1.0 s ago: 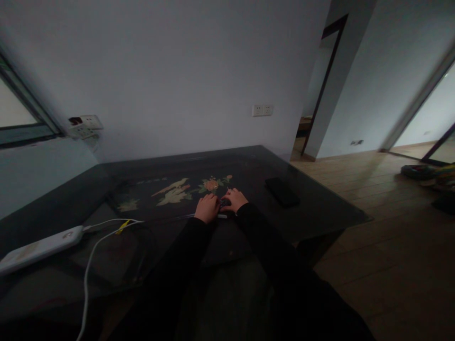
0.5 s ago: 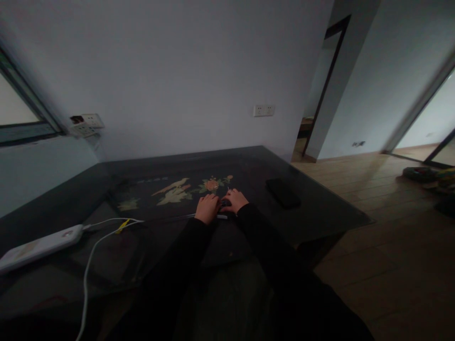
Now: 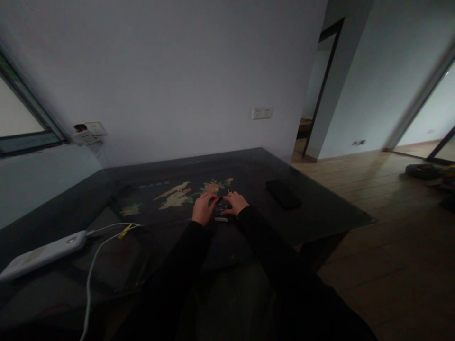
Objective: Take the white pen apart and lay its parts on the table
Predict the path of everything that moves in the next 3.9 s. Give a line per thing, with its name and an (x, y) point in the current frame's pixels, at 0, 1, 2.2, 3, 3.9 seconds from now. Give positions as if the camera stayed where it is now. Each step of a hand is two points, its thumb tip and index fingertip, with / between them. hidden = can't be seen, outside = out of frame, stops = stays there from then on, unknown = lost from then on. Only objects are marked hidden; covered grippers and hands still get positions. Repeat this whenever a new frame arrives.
black and silver razor handle: (220, 219) (220, 219) (208, 218) (216, 197) (215, 199)
razor blade cartridge: (219, 199) (218, 199) (198, 193) (195, 191) (205, 194)
left hand: (216, 199)/(218, 200) (217, 198)/(217, 201) (203, 197)/(197, 192) (200, 196)/(195, 190) (205, 200)/(204, 191)
right hand: (220, 214)/(221, 200) (216, 203)/(219, 201) (209, 215)/(212, 212) (216, 199)/(217, 197) (215, 201)/(210, 198)

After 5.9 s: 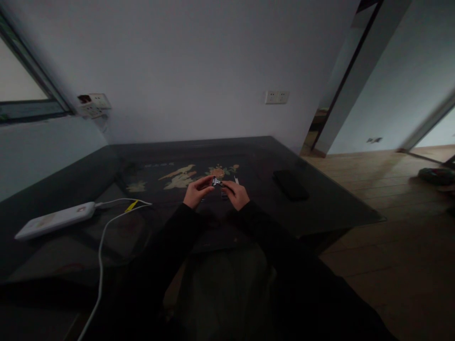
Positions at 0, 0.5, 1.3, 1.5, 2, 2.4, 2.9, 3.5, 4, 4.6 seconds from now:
black and silver razor handle: (223, 186) (224, 185) (225, 188) (224, 189) (228, 191) (227, 191) (227, 188) (222, 187) (224, 185) (252, 180)
razor blade cartridge: (215, 181) (216, 180) (222, 175) (223, 177) (229, 180) (229, 180) (229, 178) (227, 176) (226, 172) (250, 174)
left hand: (215, 188)/(214, 177) (216, 187)/(215, 178) (228, 196)/(228, 195) (227, 197)/(226, 197) (228, 200)/(227, 199) (228, 200)/(228, 200) (227, 198)/(226, 199) (224, 195)/(220, 195) (225, 195)/(223, 197) (222, 191)/(223, 195)
right hand: (222, 189)/(217, 184) (224, 186)/(220, 183) (224, 183)/(220, 183) (225, 183)/(225, 174) (227, 181)/(227, 181) (227, 181)/(227, 181) (226, 182)/(229, 175) (228, 180)/(229, 175) (223, 185)/(223, 182) (250, 177)/(252, 177)

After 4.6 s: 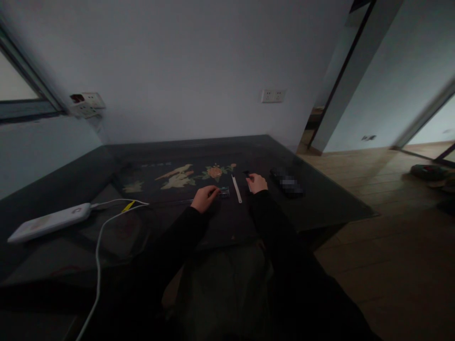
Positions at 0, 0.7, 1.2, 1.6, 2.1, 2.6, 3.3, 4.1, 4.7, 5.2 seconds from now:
left hand: (219, 190)/(220, 194) (218, 191)/(220, 193) (215, 185)/(218, 183) (219, 189)/(221, 188) (218, 191)/(221, 189) (218, 191)/(220, 189) (222, 189)/(221, 179) (223, 186)/(221, 180) (217, 177)/(226, 186) (215, 190)/(217, 184)
right hand: (247, 176)/(248, 175) (246, 181)/(248, 180) (233, 176)/(231, 178) (226, 189)/(225, 189) (226, 189)/(224, 189) (224, 189)/(224, 188) (223, 181)/(224, 184) (224, 178)/(224, 181) (221, 179)/(222, 181) (222, 189)/(224, 190)

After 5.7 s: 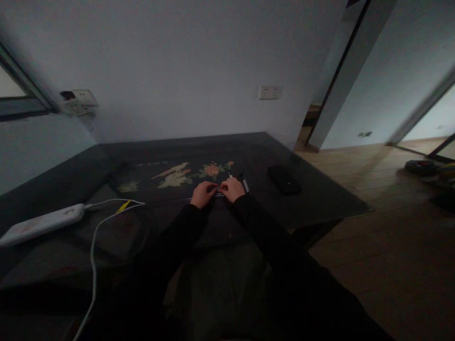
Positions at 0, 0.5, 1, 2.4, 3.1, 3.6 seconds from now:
clear plastic cartridge case: (220, 193) (220, 193) (220, 193) (220, 189) (258, 180) (257, 181)
right hand: (218, 190)/(220, 191) (217, 188)/(221, 187) (216, 187)/(222, 188) (213, 194)/(219, 187) (253, 186)/(254, 179) (253, 187)/(253, 176)

